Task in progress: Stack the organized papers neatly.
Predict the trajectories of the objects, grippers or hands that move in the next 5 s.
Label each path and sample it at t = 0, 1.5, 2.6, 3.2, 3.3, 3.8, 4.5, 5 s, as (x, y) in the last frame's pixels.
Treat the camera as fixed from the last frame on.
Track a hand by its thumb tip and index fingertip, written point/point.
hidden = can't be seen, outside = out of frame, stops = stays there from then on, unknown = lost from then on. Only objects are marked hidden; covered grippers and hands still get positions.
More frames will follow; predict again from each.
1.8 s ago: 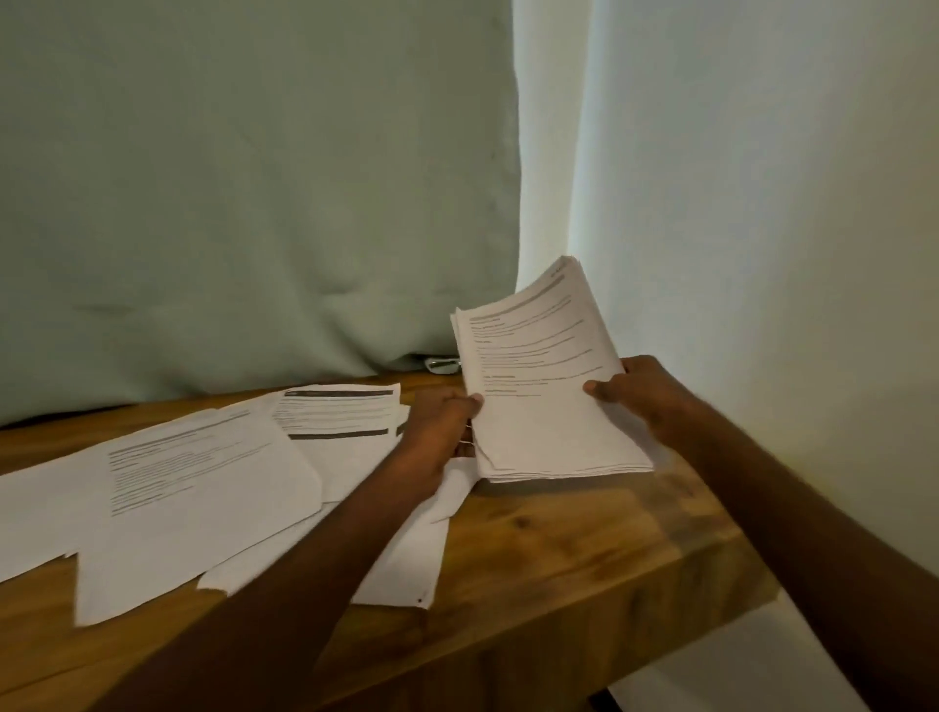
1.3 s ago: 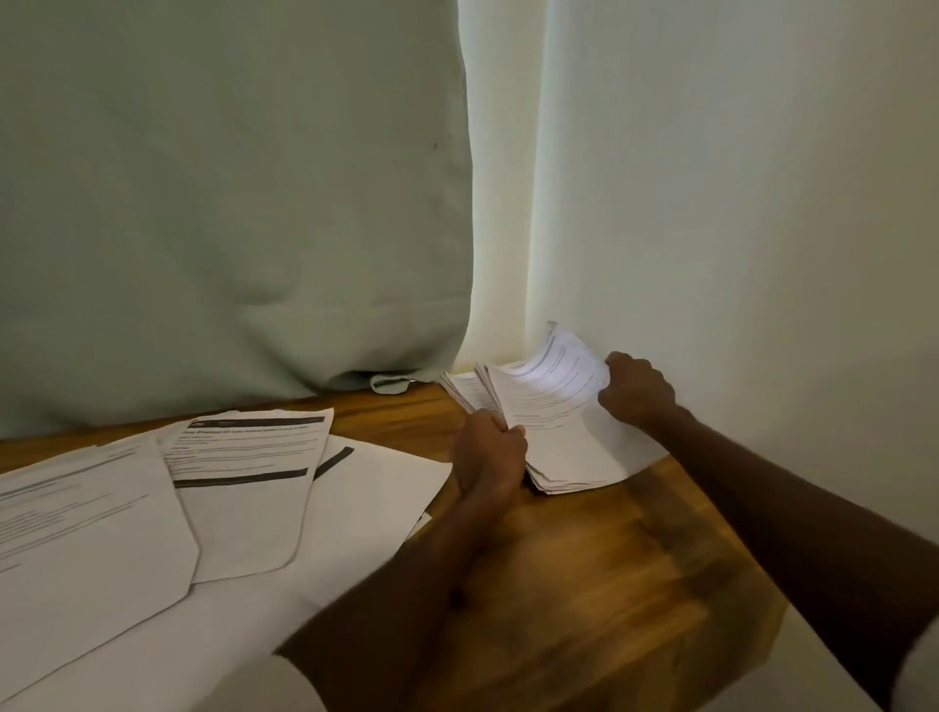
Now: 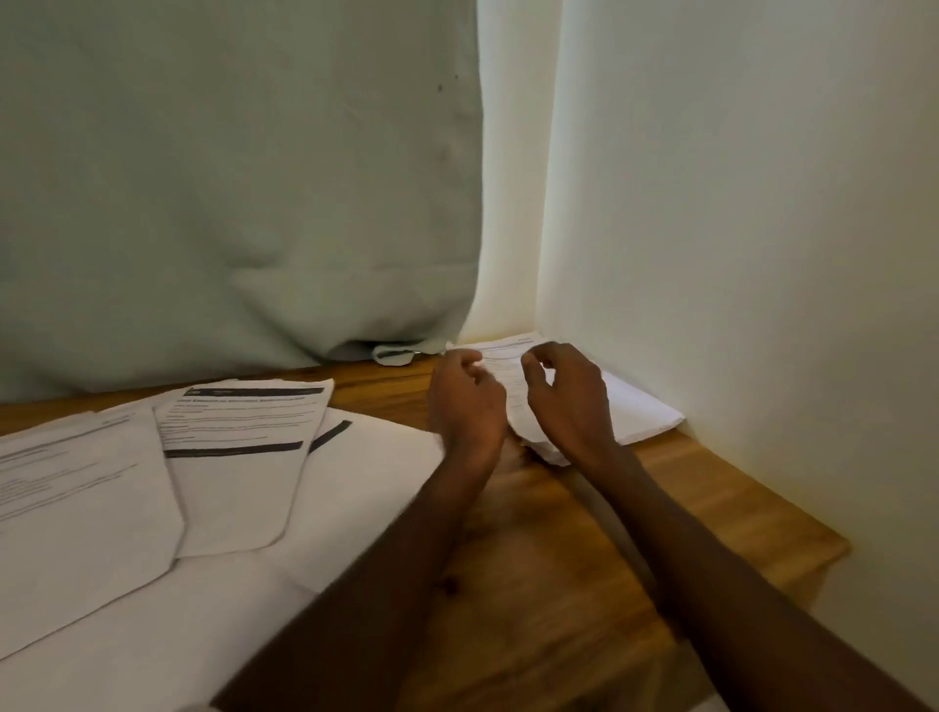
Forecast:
thick stack of printed papers: (599, 399) (266, 418) stops
printed sheet with plain text: (73, 521) (50, 469) outside stops
black-banded sheet with long title: (238, 467) hidden (114, 502) (23, 519) outside outside outside outside
black-banded sheet with short title: (359, 492) (359, 492) (359, 492) (359, 492) (359, 492) (359, 492) (268, 487) (219, 460)
left hand: (476, 369)/(477, 353) outside (69, 505)/(68, 465) (50, 440)/(14, 470) (47, 437)/(20, 424) outside outside outside
right hand: (530, 356)/(527, 357) (203, 400)/(199, 397) (193, 447)/(256, 413) (202, 445)/(219, 418) (204, 440)/(207, 416) (203, 431)/(209, 419) (248, 437)/(296, 414) (267, 373)/(265, 388)

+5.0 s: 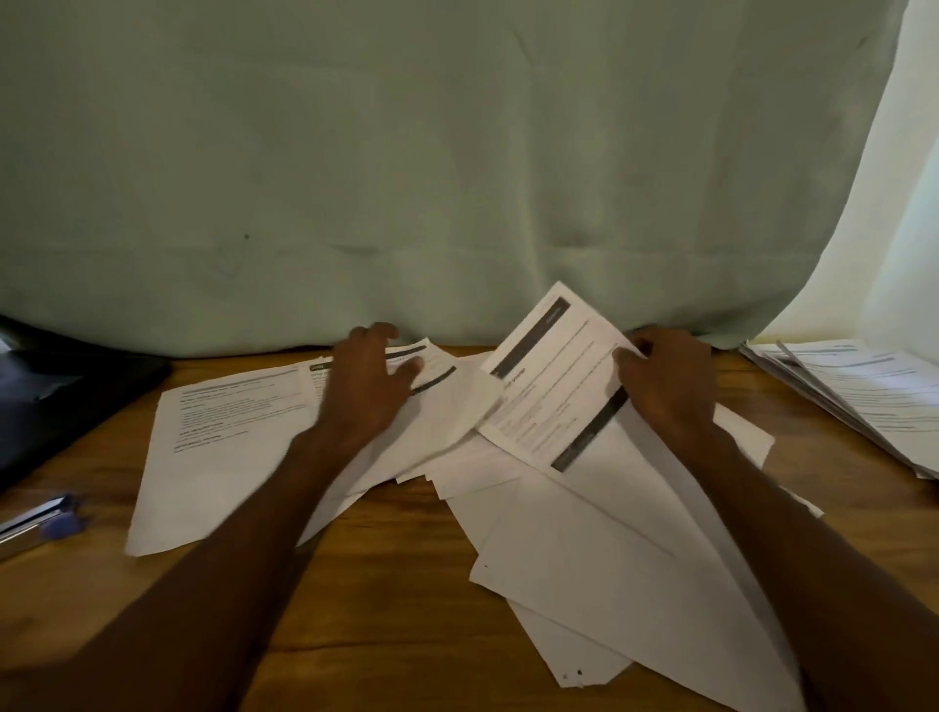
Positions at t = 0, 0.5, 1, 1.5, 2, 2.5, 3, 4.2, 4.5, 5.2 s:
black-banded sheet with long title: (411, 408) (210, 452) stops
black-banded sheet with short title: (609, 426) (524, 430) (482, 455) (462, 458) (413, 424) (369, 423) stops
black-banded Shoe Rack Organization sheet: (624, 587) (624, 587) (624, 587) (624, 587) (624, 587) (624, 587) (610, 518) (558, 489) (538, 458) (560, 344)
left hand: (421, 358)/(399, 334) (477, 417)/(449, 384) (489, 425)/(474, 385) (481, 430)/(456, 398) (468, 402)/(446, 374) (508, 422)/(497, 385) (546, 448)/(526, 422) (527, 431)/(520, 400) (496, 386)/(494, 383) (475, 321)/(479, 323)
right hand: (628, 350)/(625, 364) (562, 350)/(559, 355) (532, 419)/(522, 398) (517, 419)/(515, 402) (504, 415)/(514, 404) (529, 397)/(540, 386) (600, 397)/(637, 400) (564, 501)/(536, 418) (559, 472)/(546, 411) (620, 295)/(557, 327)

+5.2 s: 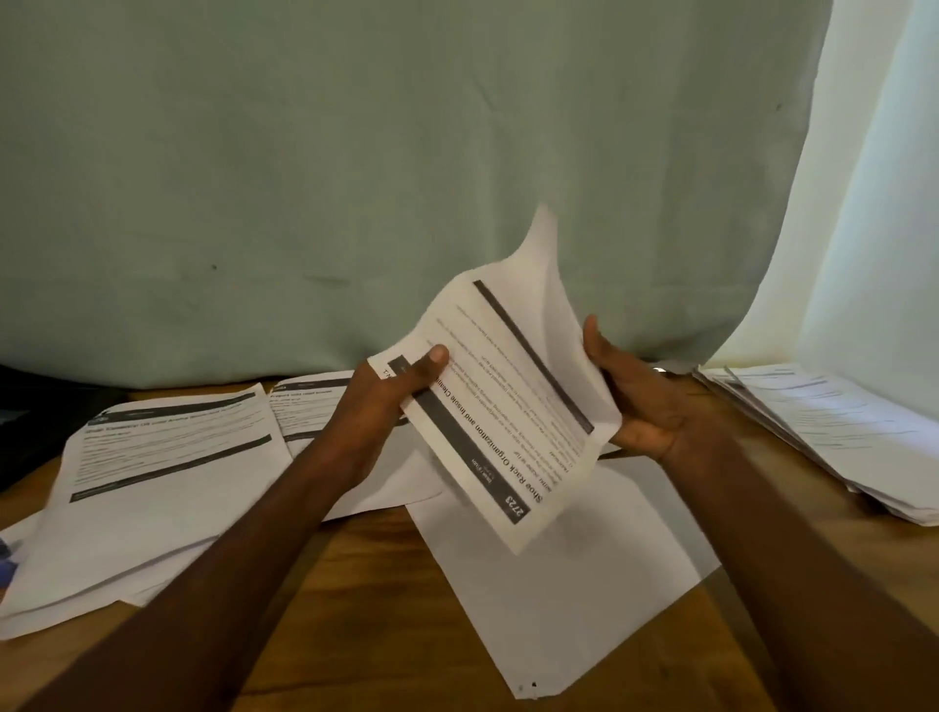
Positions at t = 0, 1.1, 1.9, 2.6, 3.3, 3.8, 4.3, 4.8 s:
black-banded sheet with long title: (164, 487) (164, 487) (164, 487) (164, 491) (280, 503) (361, 383) (351, 381) (344, 409)
black-banded Shoe Rack Organization sheet: (506, 382) (525, 550) (396, 381) outside (94, 388) (193, 395) (210, 414) (214, 417)
left hand: (442, 352)/(446, 353) (442, 416)/(445, 419) (331, 357)/(332, 350) outside (29, 400)/(14, 396) (112, 383)/(114, 361) (138, 384)/(149, 369) (144, 390)/(142, 368)
right hand: (576, 326)/(520, 356) (497, 446)/(486, 425) (538, 358)/(528, 372) (238, 497)/(250, 494) (346, 463)/(367, 434) (422, 395)/(416, 380) (387, 390)/(383, 370) (357, 395)/(348, 394)

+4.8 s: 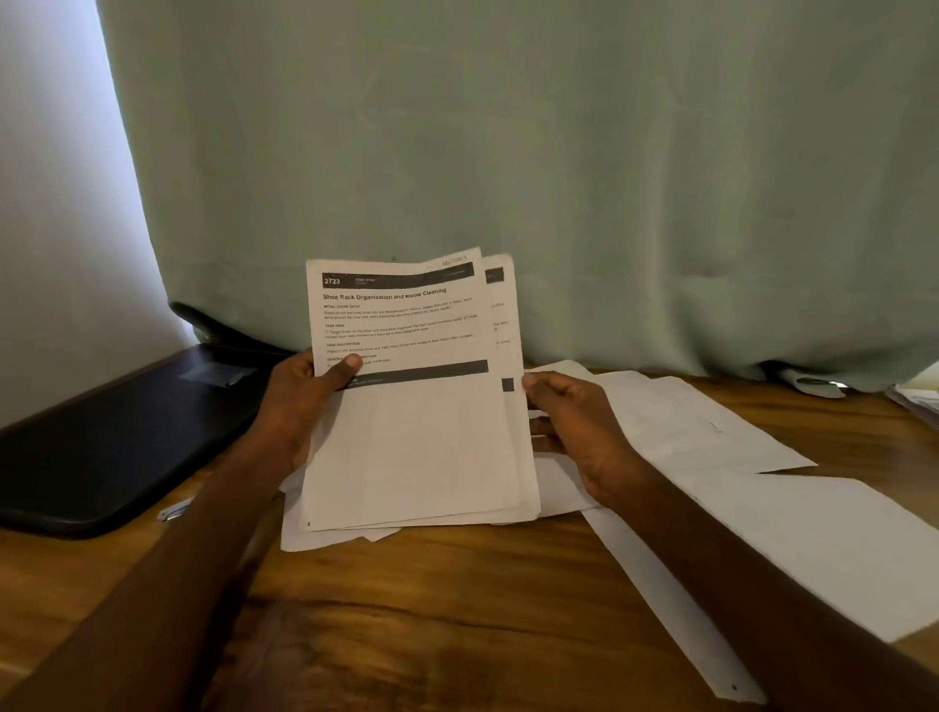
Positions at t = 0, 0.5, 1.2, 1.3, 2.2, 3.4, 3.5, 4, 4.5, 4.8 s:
printed sheet with plain text: (315, 537) (315, 537) (315, 537) (315, 537) (315, 537) (315, 537) (315, 537) (383, 479) (403, 463) (412, 470)
black-banded sheet with long title: (511, 393) (512, 408) (507, 395) (510, 395) (505, 377) (521, 359) (518, 343) (283, 232) (253, 243) (319, 237)
black-banded sheet with short title: (558, 477) (562, 442) (577, 378) (575, 379) (558, 378) (549, 368) (549, 366) (350, 259) (295, 245) (365, 251)
black-banded Shoe Rack Organization sheet: (411, 389) (408, 393) (412, 387) (416, 388) (411, 378) (432, 383) (436, 381) (277, 328) (240, 326) (303, 329)
left hand: (357, 361)/(353, 343) (354, 367)/(352, 350) (347, 365)/(347, 348) (349, 367)/(348, 349) (346, 367)/(338, 342) (371, 369)/(365, 343) (389, 372)/(380, 344) (276, 360)/(265, 357) (263, 362)/(260, 357) (284, 358)/(274, 352)
right hand: (528, 382)/(516, 380) (561, 420)/(600, 422) (602, 386)/(605, 374) (597, 388)/(598, 374) (572, 393)/(571, 376) (534, 388)/(528, 365) (536, 387)/(529, 364) (460, 462)/(451, 439) (464, 463)/(465, 453) (462, 458)/(483, 420)

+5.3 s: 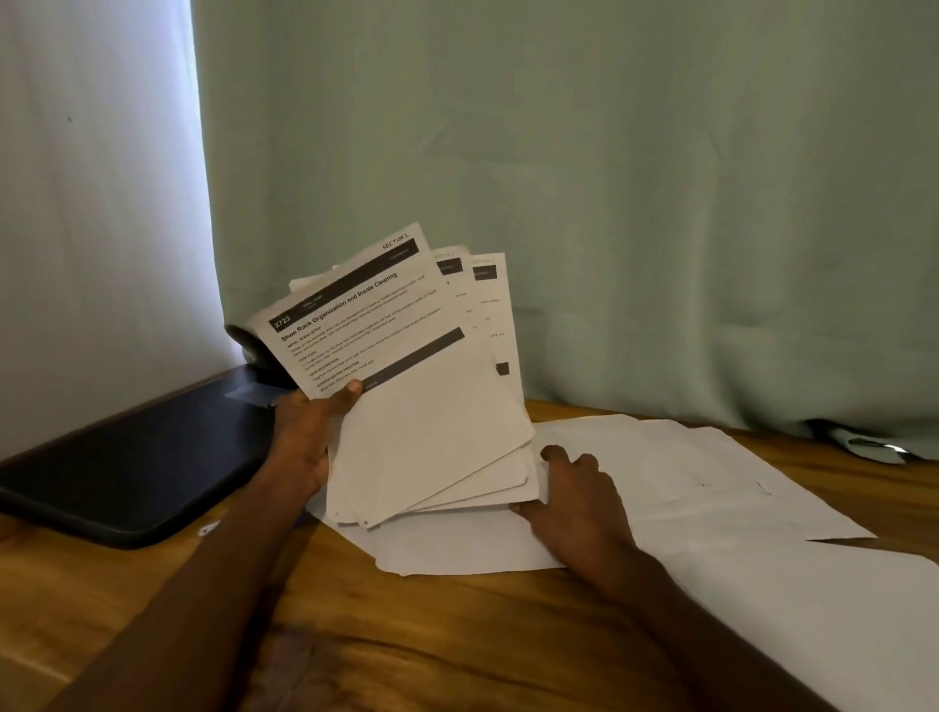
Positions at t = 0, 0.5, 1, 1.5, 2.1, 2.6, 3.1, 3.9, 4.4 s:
printed sheet with plain text: (462, 531) (538, 476) (588, 405) (570, 404) (587, 456) (536, 431) (494, 385) (431, 316) (459, 271)
black-banded sheet with long title: (459, 294) (449, 292) (470, 303) (496, 304) (530, 335) (436, 286) (332, 359) (333, 262) (365, 233)
black-banded sheet with short title: (496, 341) (492, 348) (513, 350) (537, 348) (569, 387) (491, 346) (380, 383) (391, 294) (425, 252)
black-banded Shoe Rack Organization sheet: (396, 370) (384, 368) (403, 380) (435, 385) (457, 404) (400, 372) (329, 404) (313, 343) (342, 336)
black-banded sheet with torn corner: (349, 534) (349, 534) (349, 534) (349, 534) (349, 534) (349, 534) (409, 538) (441, 505) (593, 391)
left hand: (362, 392)/(344, 363) (348, 391)/(334, 367) (365, 395)/(352, 376) (395, 395)/(380, 372) (408, 399)/(399, 376) (380, 399)/(361, 374) (315, 410)/(294, 402) (320, 379)/(298, 367) (347, 377)/(344, 362)
right hand: (507, 498)/(545, 452) (554, 461)/(571, 442) (612, 432)/(614, 415) (559, 443)/(558, 403) (569, 428)/(559, 415) (579, 420)/(562, 423) (460, 514)/(461, 508) (488, 488)/(490, 475) (660, 389)/(620, 383)

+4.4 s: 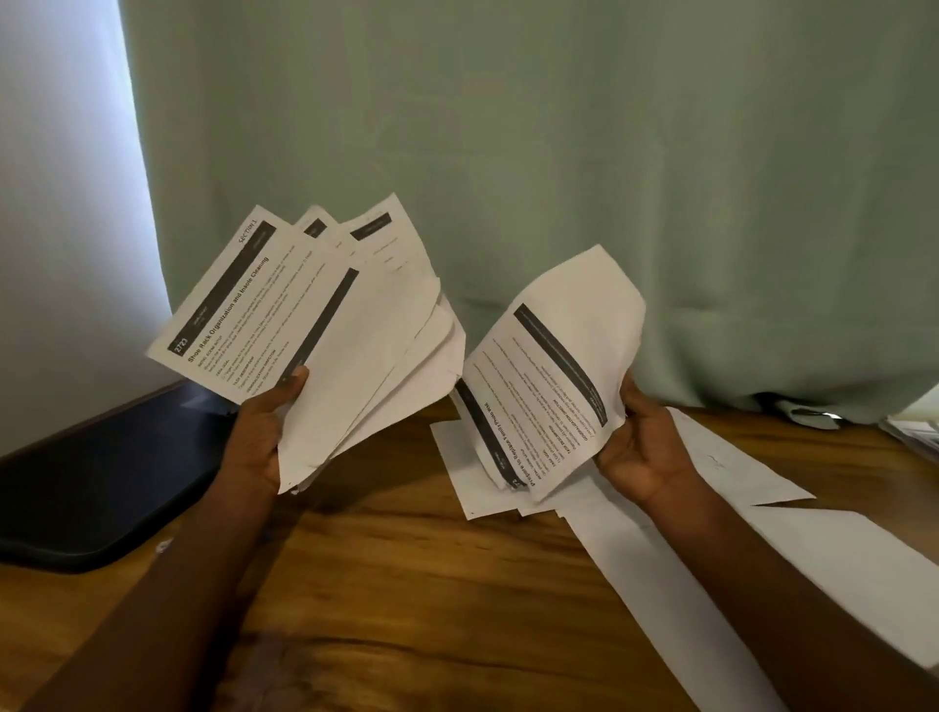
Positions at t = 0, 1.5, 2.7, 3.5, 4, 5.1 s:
printed sheet with plain text: (418, 264) (419, 293) (559, 385) (449, 304) (530, 314) (641, 313)
black-banded sheet with long title: (318, 229) (326, 263) (480, 301) (341, 261) (423, 260) (527, 270)
black-banded sheet with short title: (381, 247) (386, 276) (519, 350) (401, 284) (478, 293) (582, 289)
black-banded Shoe Rack Organization sheet: (301, 335) (304, 351) (404, 381) (323, 355) (397, 355) (502, 364)
black-banded sheet with torn corner: (550, 374) (521, 554) (563, 580) (491, 555) (509, 561) (509, 561)
blank-looking white sheet: (731, 465) (731, 465) (731, 465) (731, 465) (732, 467) (702, 459)
left hand: (307, 376)/(304, 362) (308, 392)/(305, 379) (376, 405)/(368, 369) (327, 392)/(304, 372) (401, 391)/(387, 375) (521, 400)/(501, 385)
right hand: (617, 371)/(579, 367) (478, 508)/(488, 464) (533, 409)/(537, 395) (461, 492)/(475, 472) (640, 435)/(643, 430) (751, 445)/(761, 469)

